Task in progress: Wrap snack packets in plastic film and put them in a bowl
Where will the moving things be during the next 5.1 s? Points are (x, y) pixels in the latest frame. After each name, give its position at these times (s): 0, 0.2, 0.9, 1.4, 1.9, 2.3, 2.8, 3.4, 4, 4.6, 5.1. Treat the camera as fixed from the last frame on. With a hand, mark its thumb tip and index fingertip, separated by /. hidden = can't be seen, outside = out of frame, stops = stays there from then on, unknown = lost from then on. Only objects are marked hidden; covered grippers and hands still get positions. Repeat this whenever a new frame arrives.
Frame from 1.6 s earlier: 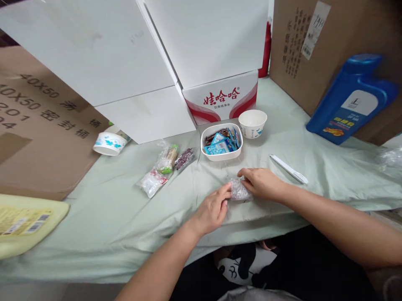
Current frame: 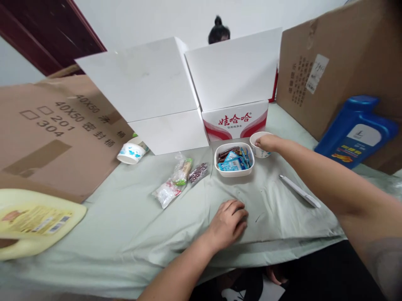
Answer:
dark brown snack packet: (198, 172) (198, 172) (214, 203) (239, 203) (240, 202) (238, 204) (235, 204) (248, 196) (240, 202) (240, 196) (240, 200)
clear plastic film: (199, 174) (199, 174) (214, 203) (241, 200) (240, 198) (237, 202) (231, 202) (230, 194) (238, 199) (243, 192) (236, 206)
white utility knife: (300, 191) (300, 191) (300, 191) (287, 182) (268, 200) (299, 196) stops
left hand: (245, 223)/(249, 214) (245, 225)/(248, 216) (215, 207)/(217, 200) (235, 211)/(234, 198) (236, 210)/(235, 202) (237, 209)/(240, 206) (227, 208)/(230, 197) (209, 195)/(211, 193) (226, 203)/(228, 206) (223, 203)/(225, 206) (237, 232)/(242, 238)
right hand: (258, 142)/(257, 144) (252, 138)/(253, 140) (215, 195)/(211, 193) (289, 182)/(286, 177) (269, 197)/(259, 197) (243, 211)/(237, 199) (247, 207)/(240, 203) (258, 198)/(251, 192) (254, 202)/(249, 198) (269, 189)/(262, 189) (260, 215)/(251, 212)

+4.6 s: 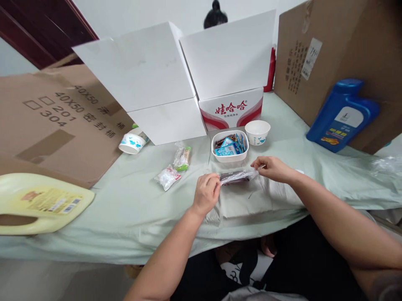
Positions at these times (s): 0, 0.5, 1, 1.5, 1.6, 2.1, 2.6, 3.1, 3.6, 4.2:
dark brown snack packet: (235, 178) (235, 181) (237, 183) (237, 183) (237, 184) (240, 159) (222, 138) stops
clear plastic film: (239, 176) (232, 188) (235, 193) (237, 191) (235, 195) (245, 192) (247, 191) (238, 196) (233, 197) (230, 187)
left hand: (219, 183)/(221, 186) (231, 207)/(236, 212) (228, 206)/(223, 206) (229, 197)/(229, 178) (229, 197)/(229, 177) (230, 200)/(227, 177) (231, 201)/(229, 182) (223, 195)/(217, 179) (219, 189)/(218, 177) (210, 213)/(210, 214)
right hand: (261, 171)/(255, 171) (252, 192)/(244, 190) (254, 205)/(253, 204) (247, 175)/(246, 167) (241, 188)/(235, 177) (245, 160)/(236, 152) (230, 135)/(224, 131) (237, 191)/(235, 172) (238, 199)/(238, 172) (263, 205)/(260, 206)

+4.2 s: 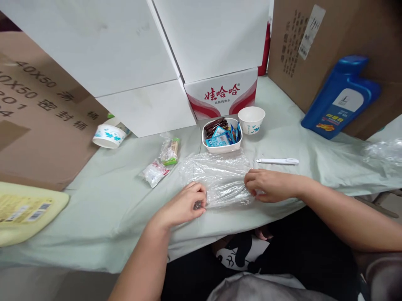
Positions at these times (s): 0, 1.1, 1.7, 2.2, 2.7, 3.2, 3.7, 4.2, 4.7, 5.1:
left hand: (203, 209)/(203, 210) (189, 168)/(187, 169) (196, 169)/(191, 167) (200, 180)/(192, 178) (205, 175)/(200, 172) (197, 171)/(193, 167) (203, 177)/(203, 176) (204, 174)/(198, 173) (190, 166)/(186, 167) (195, 175)/(193, 172)
right hand: (258, 197)/(255, 198) (250, 163)/(250, 164) (249, 159)/(252, 158) (251, 154)/(249, 153) (230, 192)/(222, 180) (230, 193)/(220, 178) (229, 193)/(223, 173) (229, 193)/(224, 171) unknown

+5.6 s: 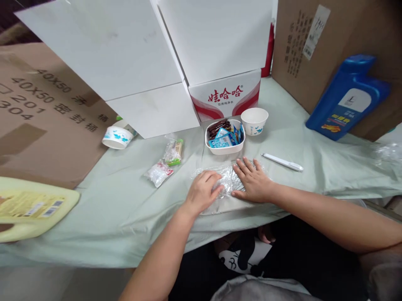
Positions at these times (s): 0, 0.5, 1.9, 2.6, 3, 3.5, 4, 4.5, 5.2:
clear plastic film: (229, 181) (235, 178) (226, 170) (248, 195) (243, 185) (238, 182) (235, 180) (238, 179) (234, 173)
left hand: (220, 184)/(221, 176) (226, 193)/(222, 182) (192, 172)/(192, 168) (239, 206)/(243, 192) (239, 211)/(248, 201) (234, 202)/(239, 194) (234, 195)/(237, 194) (229, 192)/(236, 176) (230, 187)/(236, 179)
right hand: (230, 193)/(234, 166) (254, 194)/(246, 171) (256, 161)/(258, 157) (268, 207)/(257, 204) (241, 159)/(236, 161) (238, 183)/(231, 178) (246, 204)/(240, 197) (241, 171)/(240, 172) (236, 167)/(235, 164)

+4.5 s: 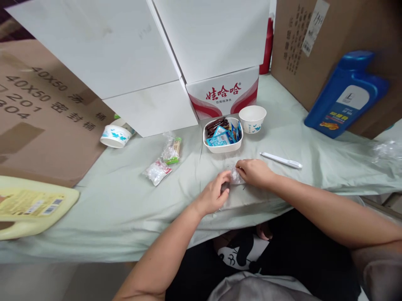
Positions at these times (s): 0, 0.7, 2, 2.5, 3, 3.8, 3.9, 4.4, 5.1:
red and white snack packet: (157, 171) (157, 171) (148, 173) (183, 162) (225, 177) (228, 178) (229, 172) (232, 175) (223, 180)
clear plastic film: (156, 173) (156, 173) (146, 175) (183, 163) (224, 175) (228, 174) (227, 170) (226, 171) (212, 176)
white utility knife: (281, 161) (281, 161) (281, 161) (267, 151) (270, 151) (282, 152) stops
left hand: (226, 190)/(233, 174) (227, 185)/(234, 176) (178, 165)/(177, 160) (183, 170)/(185, 167) (218, 181)/(217, 166) (213, 176)/(218, 172) (204, 173)/(207, 171) (211, 175)/(210, 164) (191, 166)/(193, 169)
right hand: (238, 169)/(238, 170) (233, 165)/(232, 163) (257, 125)/(260, 125) (270, 153)/(264, 150) (238, 176)/(227, 174) (242, 162)/(239, 164) (247, 159)/(244, 160) (243, 172)/(235, 160) (233, 182)/(228, 181)

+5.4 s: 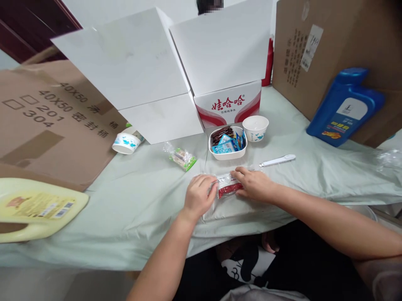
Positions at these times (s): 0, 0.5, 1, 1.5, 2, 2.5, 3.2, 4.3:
red and white snack packet: (229, 186) (239, 177) (245, 180) (246, 182) (244, 182) (244, 184) (220, 147) (223, 144)
clear plastic film: (224, 185) (231, 184) (239, 176) (235, 181) (237, 177) (247, 195) (252, 189) (240, 195)
left hand: (215, 183)/(216, 180) (218, 187)/(223, 183) (219, 183)/(222, 184) (211, 211)/(222, 222) (223, 194)/(228, 196) (228, 217)/(230, 216) (228, 208)/(227, 186) (217, 185)/(217, 185)
right hand: (238, 192)/(232, 174) (252, 162)/(253, 166) (264, 152)/(267, 158) (257, 170)/(256, 173) (255, 195)/(257, 196) (245, 187)/(239, 174) (222, 152)/(216, 142) (238, 201)/(232, 177)

